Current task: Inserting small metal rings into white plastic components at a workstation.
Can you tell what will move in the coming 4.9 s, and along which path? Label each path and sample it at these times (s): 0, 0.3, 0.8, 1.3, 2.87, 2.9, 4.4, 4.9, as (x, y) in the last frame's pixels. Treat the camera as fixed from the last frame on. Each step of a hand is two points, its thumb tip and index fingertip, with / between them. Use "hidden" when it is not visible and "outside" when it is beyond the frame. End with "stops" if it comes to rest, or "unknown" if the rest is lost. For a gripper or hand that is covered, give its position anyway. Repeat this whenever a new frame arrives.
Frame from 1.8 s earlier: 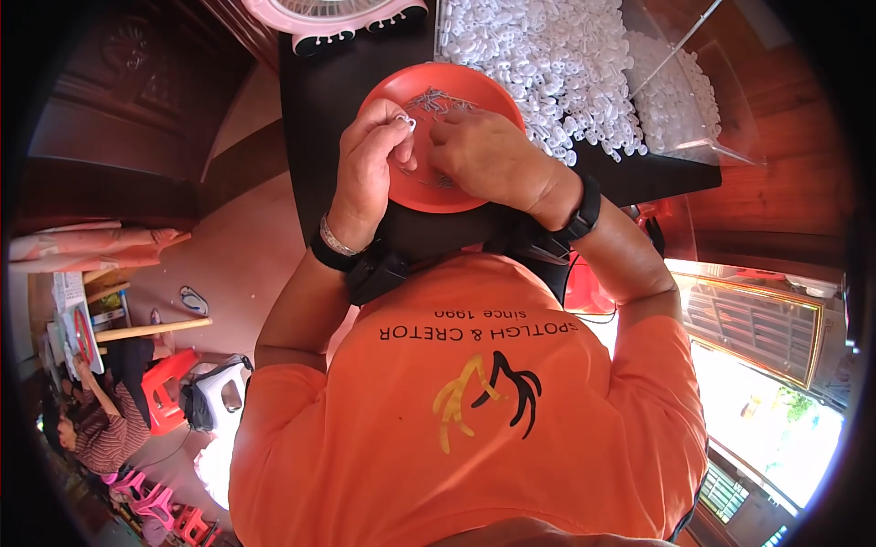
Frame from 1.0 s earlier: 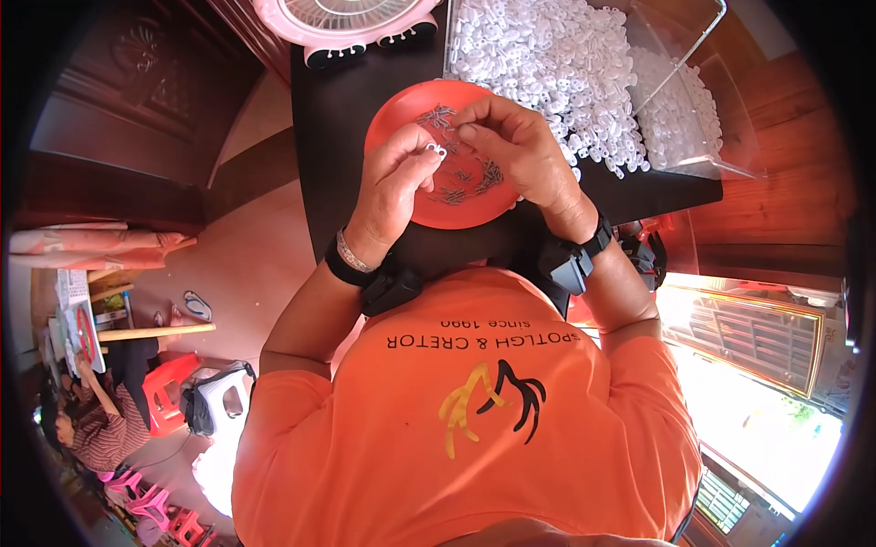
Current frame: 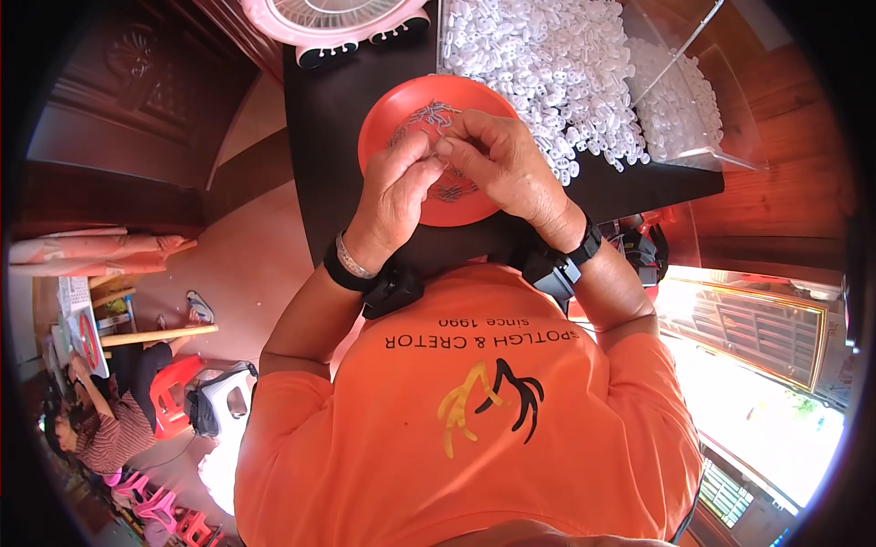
white plastic component: hidden hidden hidden (542, 126) (449, 136) (449, 136) (439, 145) (438, 148)
left hand: (437, 157)/(436, 173) (437, 161)/(436, 176) (428, 149)/(429, 165) (435, 154)/(433, 168) (431, 152)/(428, 170) (431, 152)/(428, 169) (428, 144)/(449, 151) (426, 145)/(442, 160)
right hand: (442, 143)/(454, 154) (447, 149)/(447, 153) (543, 128)/(545, 117) (545, 128)/(545, 121) (461, 130)/(452, 123) (460, 131)/(452, 123) (448, 171)/(434, 136) (437, 181)/(428, 141)

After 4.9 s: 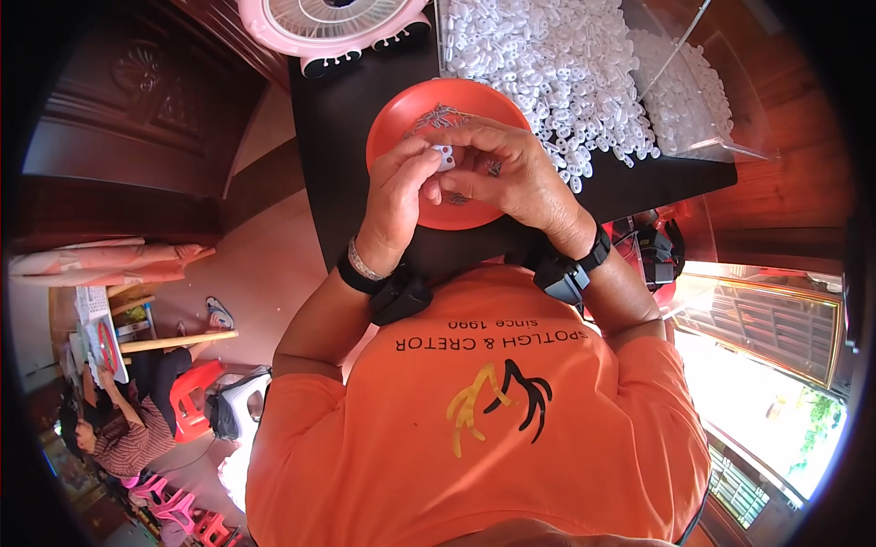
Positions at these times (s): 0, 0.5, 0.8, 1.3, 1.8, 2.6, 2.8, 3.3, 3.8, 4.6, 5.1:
white plastic component: (445, 163) (446, 169) (446, 174) (446, 177) (444, 177) (446, 179) (447, 178) (449, 176) (451, 174) (452, 186) (457, 194)
white plastic component: (442, 152) (445, 160) (446, 165) (446, 166) (444, 165) (440, 164) (445, 168) (448, 170) (449, 165) (450, 180) (457, 189)
left hand: (431, 149)/(448, 164) (425, 159)/(447, 174) (430, 162)/(445, 181) (428, 165)/(440, 173) (423, 167)/(437, 170) (427, 167)/(435, 169) (434, 170)/(438, 179) (433, 172)/(434, 186) (440, 168)/(435, 183) (435, 180)/(422, 204) (443, 187)/(427, 209)
right hand: (443, 185)/(432, 146) (448, 185)/(437, 158) (447, 193)/(441, 156) (444, 202)/(442, 155) (444, 198)/(440, 153) (447, 194)/(437, 156) (447, 189)/(438, 159) (451, 186)/(444, 162) (447, 190)/(443, 157) (448, 205)/(453, 174) (453, 217)/(456, 181)

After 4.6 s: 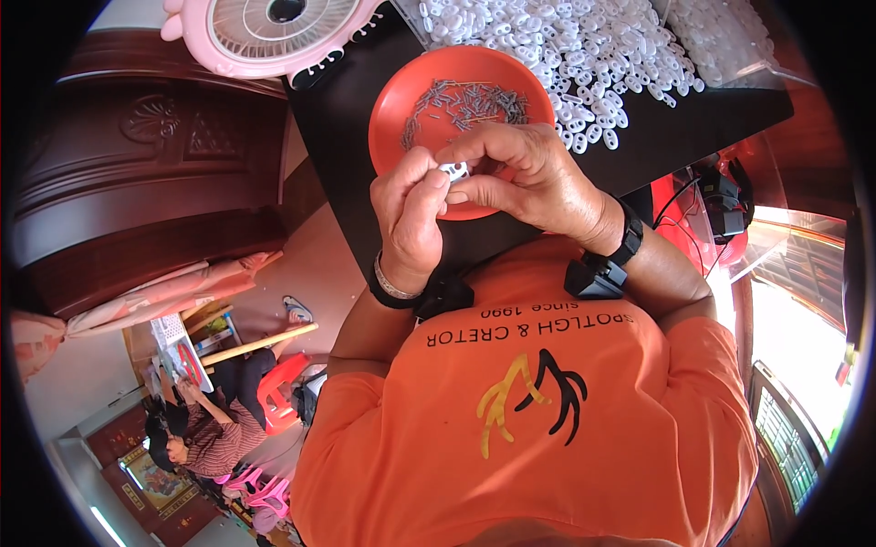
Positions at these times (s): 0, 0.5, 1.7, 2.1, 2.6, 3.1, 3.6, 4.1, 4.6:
left hand: (436, 173)/(430, 201) (443, 181)/(435, 206) (436, 175)/(435, 197) (432, 169)/(452, 172) (434, 165)/(448, 183) (435, 162)/(455, 184) (437, 159)/(451, 185) stops

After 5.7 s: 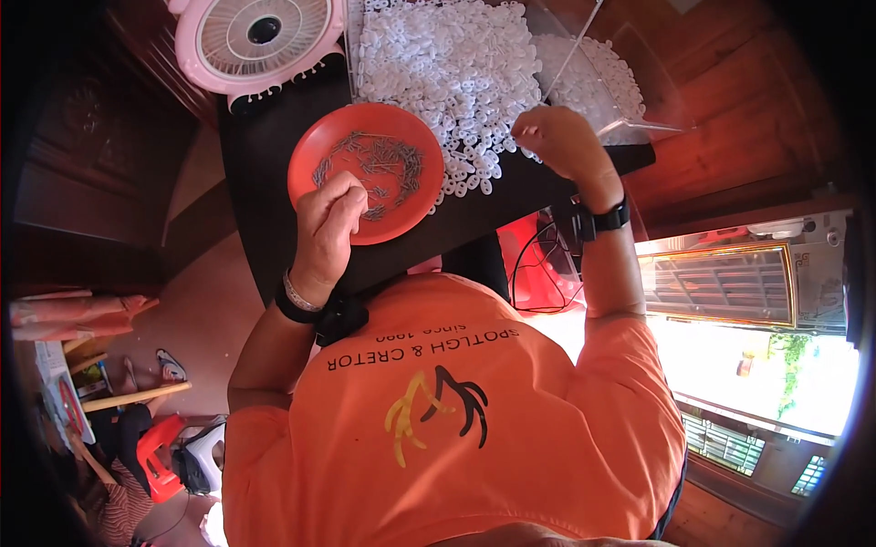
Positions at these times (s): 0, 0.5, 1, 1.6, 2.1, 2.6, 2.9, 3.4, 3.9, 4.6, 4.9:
white plastic component: hidden hidden hidden (361, 173) (353, 169) (344, 165) (344, 170) (346, 167) (342, 169) stops
left hand: (359, 188)/(359, 213) (355, 183)/(357, 208) (351, 181)/(356, 200) (356, 174)/(367, 188) (329, 169)/(352, 178) (339, 172)/(349, 185) (342, 172)/(348, 184) (341, 171)/(351, 187) (336, 177)/(343, 190) (335, 171)/(340, 186) (331, 171)/(338, 184)
right hand: (522, 139)/(519, 130) (501, 139)/(504, 142) (495, 115)/(496, 114) (381, 179)/(378, 168) (351, 179)/(341, 162) (360, 166)/(360, 163) (360, 171)/(358, 161) (365, 162)/(366, 163) (384, 191)/(391, 186) (385, 171)/(387, 170) (380, 179)/(378, 175)

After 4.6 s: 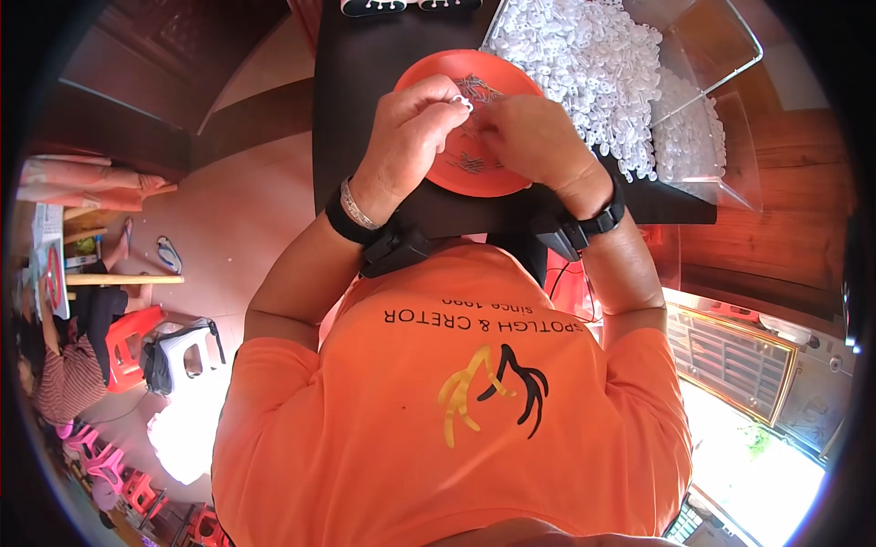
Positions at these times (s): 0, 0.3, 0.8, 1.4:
right hand: (492, 128)/(492, 127) (486, 133)/(483, 129) (460, 131)/(463, 128) (504, 101)/(497, 102)

